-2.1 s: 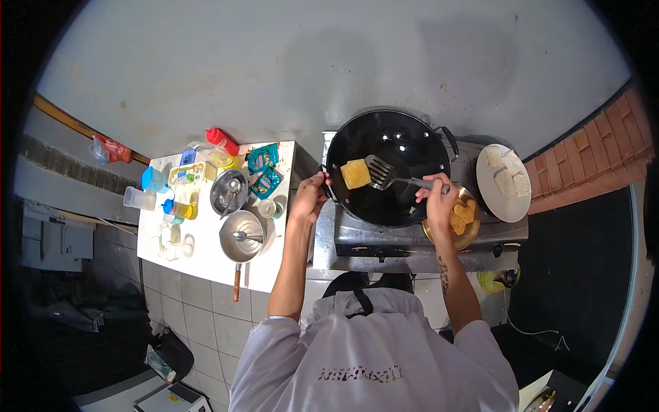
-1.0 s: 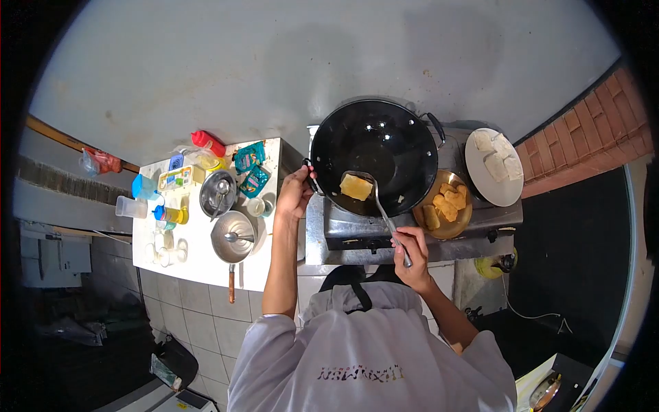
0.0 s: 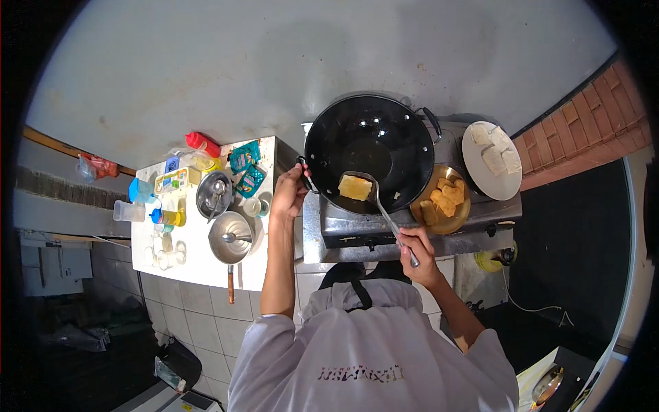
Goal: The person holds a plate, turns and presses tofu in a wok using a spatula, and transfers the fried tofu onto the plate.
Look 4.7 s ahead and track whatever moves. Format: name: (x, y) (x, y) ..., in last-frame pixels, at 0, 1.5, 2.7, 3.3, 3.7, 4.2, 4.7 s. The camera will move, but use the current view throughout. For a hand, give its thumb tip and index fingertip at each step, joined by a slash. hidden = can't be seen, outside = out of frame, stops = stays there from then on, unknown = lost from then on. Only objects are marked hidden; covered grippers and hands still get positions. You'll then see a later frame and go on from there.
slotted metal spatula: (385, 213) (393, 204) (389, 217) (386, 225) stops
square piece of fried tofu: (355, 187) (356, 188) (360, 193) (359, 195) (359, 198) (362, 200) (363, 208)
right hand: (403, 247)/(400, 237) (422, 213)/(414, 215) (405, 247)/(400, 242) (397, 259)/(394, 252) (400, 266)/(396, 258) (402, 268)/(397, 262) (406, 263)/(403, 257)

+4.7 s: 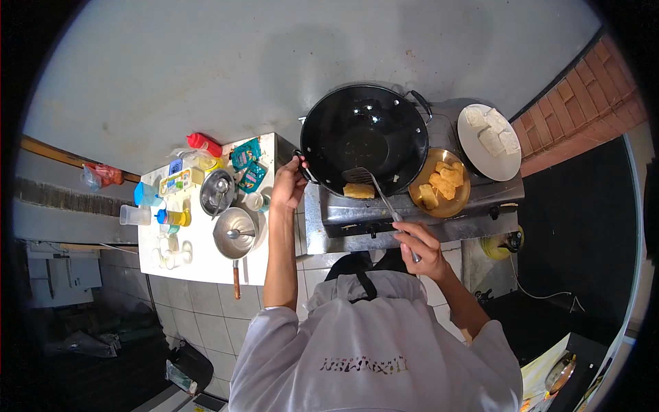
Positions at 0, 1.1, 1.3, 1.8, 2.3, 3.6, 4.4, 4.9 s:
slotted metal spatula: (386, 204) (381, 166) (384, 169) (383, 174) (399, 152) (386, 164) stops
square piece of fried tofu: (358, 191) (353, 187) (353, 187) (351, 166) (352, 160) (355, 182) stops
right hand: (405, 243)/(401, 236) (410, 155)/(401, 167) (410, 161)/(402, 170) (407, 151)/(403, 166) (426, 128)/(415, 144) (403, 108)/(407, 131) stops

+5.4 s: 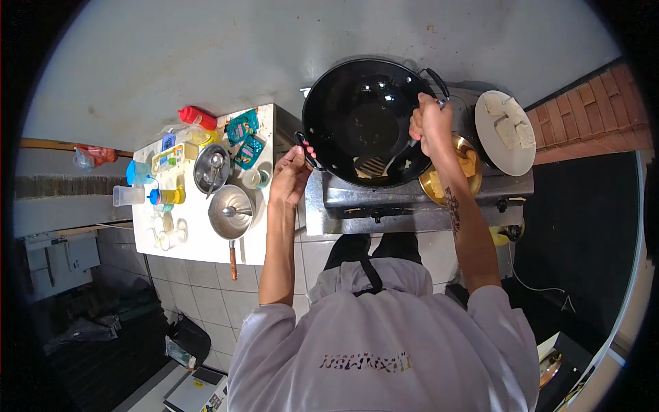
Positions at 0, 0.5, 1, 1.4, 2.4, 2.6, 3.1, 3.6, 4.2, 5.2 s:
slotted metal spatula: (401, 152) (399, 152) (401, 150) (403, 151) (409, 151) (411, 151) (415, 151) (418, 140) (436, 129) (469, 124)
square piece of fried tofu: (370, 168) (370, 168) (370, 169) (372, 170) (378, 172) (382, 172) (384, 172) (395, 173) (418, 166) (436, 156)
black two-handled wok: (369, 123) (368, 122) (369, 122) (370, 122) (371, 122) (372, 122) (372, 123) (373, 123) (378, 123) (383, 122)
right hand: (422, 93)/(431, 113) (421, 92)/(432, 110) (421, 91)/(431, 110) (421, 90)/(433, 110) (426, 88)/(438, 107) (429, 87)/(441, 106) (429, 87)/(441, 103) (413, 75)/(424, 83) (409, 64)/(428, 70) (439, 56)/(458, 68)

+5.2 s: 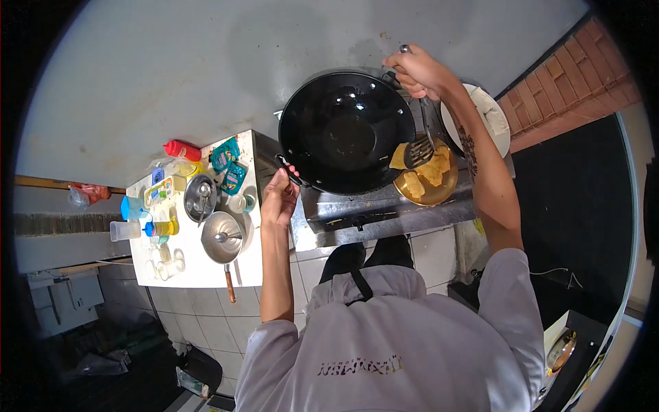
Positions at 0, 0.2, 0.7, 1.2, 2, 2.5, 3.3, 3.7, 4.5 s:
slotted metal spatula: (424, 119) (422, 119) (440, 122) (440, 116) (405, 142) (406, 140) (388, 147) (390, 175) (379, 178)
square piece of fried tofu: (403, 157) (403, 158) (410, 157) (410, 171) stops
left hand: (282, 171)/(287, 166) (283, 167)/(288, 162) (282, 171)/(287, 165) (282, 174)/(287, 167) (272, 163)/(277, 160) (268, 157)/(273, 154) (266, 151)/(273, 149) (264, 145)/(270, 145) (263, 147)/(263, 145)
right hand: (385, 61)/(404, 68) (382, 65)/(399, 71) (396, 78)/(409, 82) (409, 64)/(426, 68) (408, 123)/(416, 139) (434, 149)/(430, 143) (419, 173)/(414, 163) (417, 208)/(413, 195) (429, 203)/(429, 197)

